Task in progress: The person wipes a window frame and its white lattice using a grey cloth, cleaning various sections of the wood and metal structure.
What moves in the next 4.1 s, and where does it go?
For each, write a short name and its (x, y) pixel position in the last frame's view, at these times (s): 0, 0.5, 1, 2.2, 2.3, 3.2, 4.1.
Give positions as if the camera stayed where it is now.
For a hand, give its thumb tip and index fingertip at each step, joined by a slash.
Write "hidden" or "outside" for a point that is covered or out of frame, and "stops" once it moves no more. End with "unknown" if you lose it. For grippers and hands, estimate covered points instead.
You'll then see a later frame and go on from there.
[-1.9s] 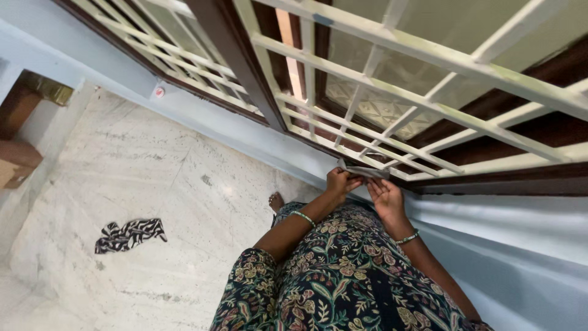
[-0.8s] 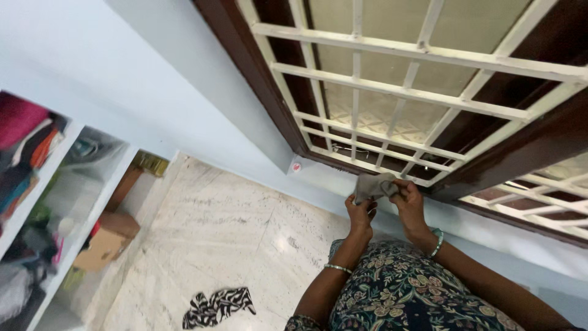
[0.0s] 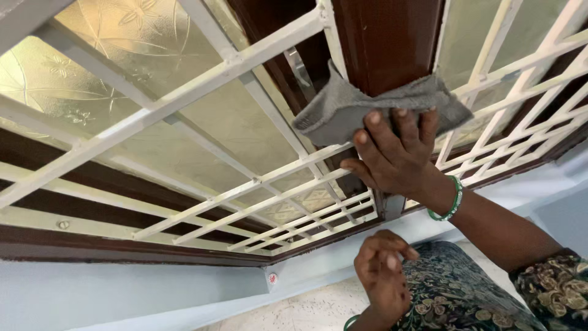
grey cloth: (381, 109) (390, 210) (309, 178) (448, 121) (422, 122) (306, 131) outside
left hand: (393, 253)/(399, 248) outside/(341, 319) (268, 276)/(215, 220) (220, 225)/(205, 206) (219, 223)/(205, 204) (199, 206)/(186, 193) (182, 247)/(170, 223)
right hand: (344, 165)/(357, 133) (381, 230)/(379, 214) (294, 205)/(292, 177) (405, 135)/(408, 111) (402, 141)/(407, 119) (311, 149)/(317, 149) outside

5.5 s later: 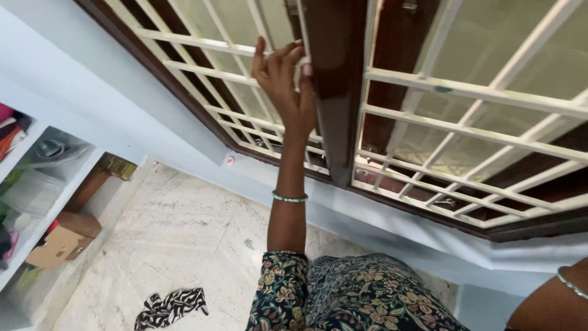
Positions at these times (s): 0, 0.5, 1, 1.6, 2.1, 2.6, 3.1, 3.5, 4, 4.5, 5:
grey cloth: hidden (397, 95) (464, 119) (451, 142) (394, 194) (390, 194) (309, 145) (272, 130) (308, 161) (326, 176) (266, 147)
left hand: (304, 62)/(304, 47) (327, 119)/(328, 89) (444, 196)/(450, 149) (469, 183)/(480, 153) (393, 201)/(395, 188) (371, 185)/(372, 182) (287, 146)/(292, 138) (267, 139)/(266, 129) (303, 163)/(299, 158) (317, 183)/(323, 175) (259, 154)/(262, 144)

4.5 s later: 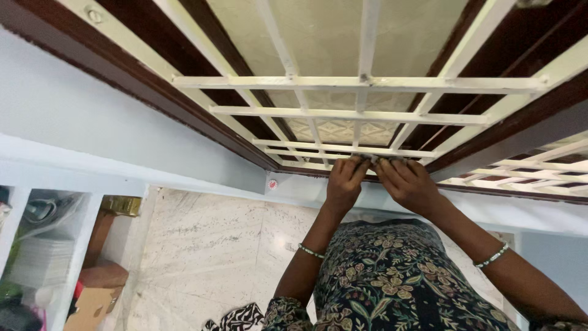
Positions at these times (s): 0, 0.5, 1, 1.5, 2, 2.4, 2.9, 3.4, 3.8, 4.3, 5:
grey cloth: (369, 160) (295, 146) (365, 148) (439, 161) (489, 134) (536, 133) outside (517, 172) (481, 171) (578, 162) outside
left hand: (360, 169)/(366, 159) (289, 155)/(290, 144) (357, 156)/(359, 153) (430, 165)/(438, 161) (484, 141)/(492, 135) (532, 142)/(542, 136) outside (499, 180)/(509, 167) (471, 175)/(480, 165) (565, 171)/(575, 160) (579, 198)/outside
right hand: (387, 176)/(377, 162) (314, 161)/(306, 149) (381, 165)/(378, 156) (457, 178)/(454, 171) (499, 147)/(497, 130) (535, 147)/(538, 136) outside (527, 180)/(525, 170) (492, 179)/(489, 168) (584, 173)/(583, 160) outside

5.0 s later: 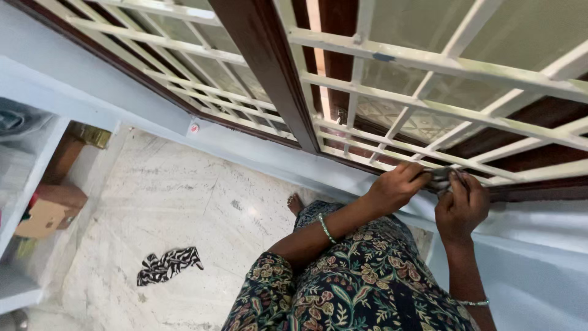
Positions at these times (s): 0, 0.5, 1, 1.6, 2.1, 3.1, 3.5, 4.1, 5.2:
grey cloth: (441, 177) (371, 180) (379, 134) (353, 116) (339, 146) (203, 70) (293, 113) (263, 96) (313, 133)
left hand: (417, 187)/(429, 174) (356, 182)/(354, 179) (327, 132)/(317, 135) (323, 115)/(326, 114) (315, 156)/(326, 147) (200, 89)/(201, 78) (284, 117)/(287, 112) (245, 102)/(249, 92) (304, 138)/(311, 131)
right hand: (453, 187)/(451, 177) (386, 184)/(386, 179) (419, 155)/(429, 153) (380, 123)/(377, 123) (350, 164)/(353, 155) (217, 86)/(217, 81) (307, 131)/(305, 116) (277, 119)/(272, 103) (323, 149)/(324, 132)

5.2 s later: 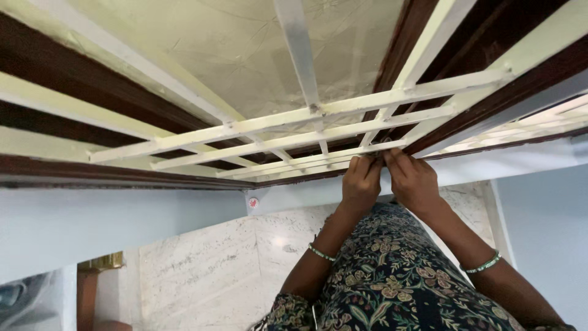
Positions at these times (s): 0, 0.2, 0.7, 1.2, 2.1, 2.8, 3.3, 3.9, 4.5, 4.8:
grey cloth: (379, 157) (372, 158) (302, 164) (292, 165) (386, 129) (517, 97) (527, 105) (427, 139) (448, 126) (467, 120)
left hand: (375, 166)/(379, 157) (365, 168)/(370, 157) (285, 172)/(287, 160) (284, 170)/(283, 165) (379, 148)/(384, 140) (507, 112)/(516, 100) (512, 126)/(520, 112) (407, 161)/(412, 141) (440, 143)/(445, 131) (460, 136)/(463, 129)
right hand: (394, 167)/(387, 152) (384, 166)/(377, 150) (318, 168)/(313, 158) (312, 177)/(305, 166) (405, 143)/(399, 124) (541, 104)/(534, 93) (534, 112)/(533, 101) (445, 140)/(443, 138) (461, 135)/(457, 124) (481, 129)/(475, 117)

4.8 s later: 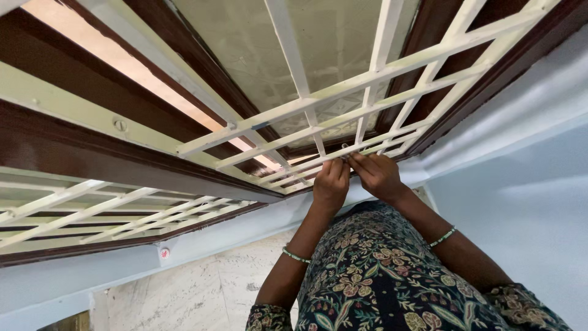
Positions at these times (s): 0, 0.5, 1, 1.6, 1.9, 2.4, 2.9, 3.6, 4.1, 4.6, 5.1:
grey cloth: (346, 159) (394, 136) (346, 185) (320, 172) (319, 174) (321, 173) (323, 172) (319, 173) (320, 178) (349, 170) (339, 169)
left hand: (345, 173)/(346, 167) (382, 163)/(389, 143) (319, 200)/(322, 194) (307, 178)/(291, 168) (312, 176)/(309, 170) (316, 172)/(312, 169) (317, 173)/(310, 172) (311, 176)/(305, 174) (313, 178)/(308, 176) (332, 179)/(324, 179) (315, 162)/(305, 156)
right hand: (358, 166)/(350, 157) (410, 138)/(408, 135) (375, 178)/(374, 172) (334, 170)/(335, 152) (332, 171)/(327, 162) (328, 169)/(326, 162) (330, 167)/(329, 159) (326, 167)/(324, 160) (329, 174)/(329, 170) (365, 172)/(374, 162) (349, 163)/(346, 153)

